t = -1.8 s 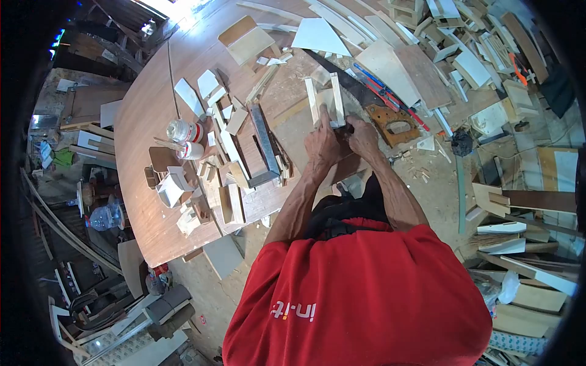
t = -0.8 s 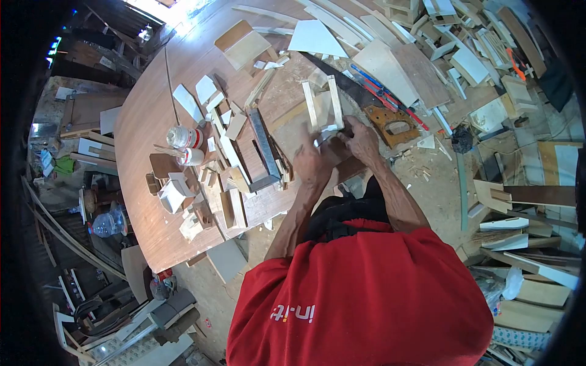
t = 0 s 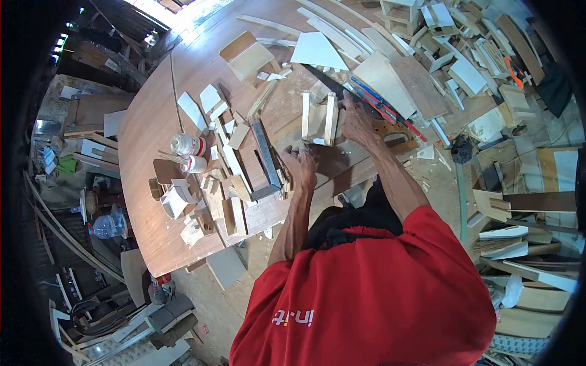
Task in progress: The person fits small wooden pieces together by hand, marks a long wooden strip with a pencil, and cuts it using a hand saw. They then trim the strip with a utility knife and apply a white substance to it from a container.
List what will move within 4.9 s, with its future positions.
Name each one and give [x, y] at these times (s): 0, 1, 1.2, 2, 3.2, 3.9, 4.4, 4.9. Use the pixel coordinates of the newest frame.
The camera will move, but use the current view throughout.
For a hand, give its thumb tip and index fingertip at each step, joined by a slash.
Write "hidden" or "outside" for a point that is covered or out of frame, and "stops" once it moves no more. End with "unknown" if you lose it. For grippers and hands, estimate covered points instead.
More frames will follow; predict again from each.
small pale wooden block: hidden hidden hidden [326, 150] [303, 132] [313, 137] [315, 135] [304, 133]
left hand: [304, 146]/[291, 146] [339, 149]/[336, 134] [347, 141]/[345, 128] [336, 145]/[327, 141] [309, 150]/[300, 129] [316, 143]/[313, 126] [316, 140]/[314, 124] [302, 151]/[298, 133]
right hand: [347, 120]/[348, 90] [351, 138]/[355, 112] [350, 137]/[356, 113] [343, 145]/[343, 131] [332, 138]/[332, 126] [330, 139]/[330, 127] [333, 139]/[328, 128] [325, 140]/[327, 129]

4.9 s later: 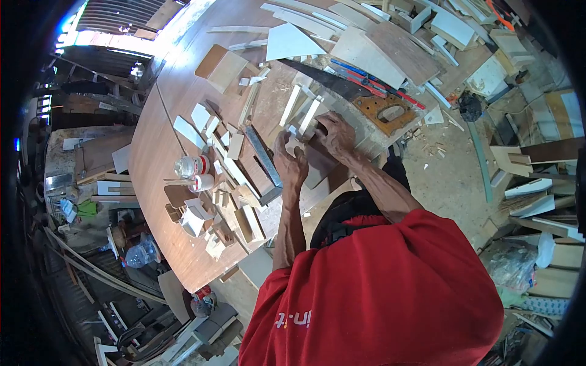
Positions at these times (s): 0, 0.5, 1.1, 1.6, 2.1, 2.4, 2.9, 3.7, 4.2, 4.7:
small pale wooden block: [292, 131] [281, 129] [286, 142] [291, 154] stops
small pale wooden block: hidden hidden [324, 135] [297, 154] stops
short wooden strip: hidden hidden hidden hidden hidden hidden [227, 172] [304, 135] [313, 129] [313, 127]
left hand: [296, 148]/[287, 132] [294, 129]/[274, 130] [286, 149]/[285, 148] [287, 157]/[282, 154] [237, 190]/[232, 194] [232, 181]/[228, 181] [239, 177]/[236, 175] [305, 140]/[297, 131] [305, 139]/[298, 130] [308, 136]/[303, 127]
right hand: [317, 131]/[316, 119] [317, 132]/[317, 119] [326, 142]/[327, 128] [300, 161]/[303, 152] [303, 159]/[307, 156] [307, 163]/[313, 161] [311, 170]/[315, 164] [323, 139]/[321, 127] stops

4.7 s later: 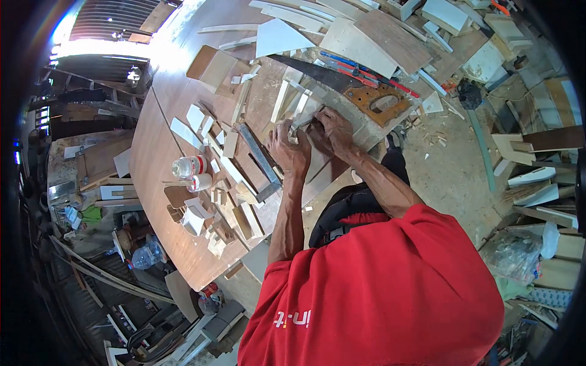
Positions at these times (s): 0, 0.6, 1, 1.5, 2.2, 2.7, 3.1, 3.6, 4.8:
short wooden strip: [304, 122] [303, 121] [278, 119] [281, 115] [289, 115] [289, 117] [288, 116] [287, 116] [282, 115]
left hand: [298, 131]/[292, 122] [297, 131]/[291, 120] [268, 125]/[261, 119] [274, 121]/[268, 112] [287, 124]/[284, 112] [288, 117]/[291, 112] [286, 117]/[289, 111] [284, 119]/[285, 111] [274, 119]/[273, 108]
right hand: [313, 129]/[315, 118] [319, 124]/[316, 115] [320, 124]/[315, 113] [320, 126]/[316, 115] [322, 128]/[315, 112] [324, 128]/[316, 114] [324, 130]/[316, 114] [315, 131]/[316, 114] [328, 127]/[317, 115]

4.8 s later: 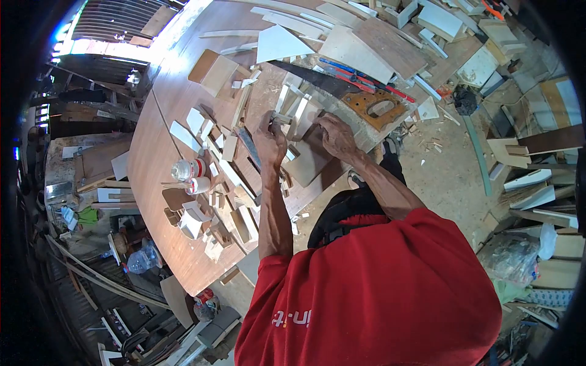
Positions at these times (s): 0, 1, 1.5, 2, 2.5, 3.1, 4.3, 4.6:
short wooden strip: [282, 119] [310, 115] [318, 92] [313, 91] [300, 83] [326, 96] [315, 104] [315, 104]
left hand: [274, 123]/[273, 111] [304, 116]/[299, 107] [283, 108]/[273, 102] [308, 105]/[295, 96] [325, 131]/[317, 130] [308, 141]/[297, 127] [318, 121]/[309, 115] [316, 120]/[308, 114]
right hand: [326, 131]/[316, 119] [319, 131]/[318, 116] [324, 96]/[325, 92] [320, 95]/[319, 90] [309, 94]/[310, 92] [325, 99]/[329, 99] [315, 106]/[315, 106] [315, 105]/[315, 104]

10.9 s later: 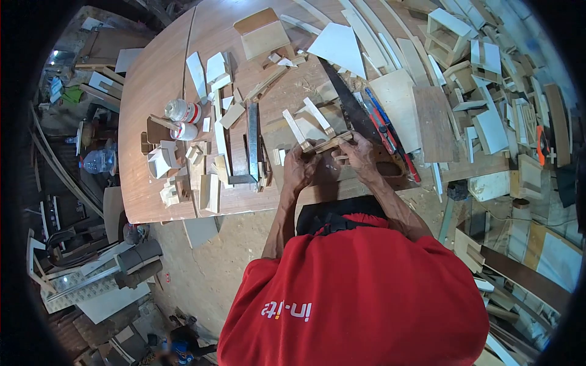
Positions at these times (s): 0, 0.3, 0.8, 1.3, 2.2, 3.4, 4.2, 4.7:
long thin wooden strip: hidden hidden hidden [427, 56] [427, 56] [427, 56] [426, 52] [401, 47]
left hand: [318, 156]/[316, 146] [315, 161]/[310, 145] [312, 164]/[305, 153] [318, 164]/[314, 158] [318, 159]/[307, 154] [314, 162]/[311, 153] [312, 163]/[310, 156] [299, 167]/[290, 154]
right hand: [340, 140]/[339, 140] [340, 142]/[340, 138] [334, 146]/[333, 142] [336, 145]/[341, 144] [354, 119]/[357, 119] [455, 135]/[458, 133] [454, 123]/[453, 125] [444, 134]/[439, 136]

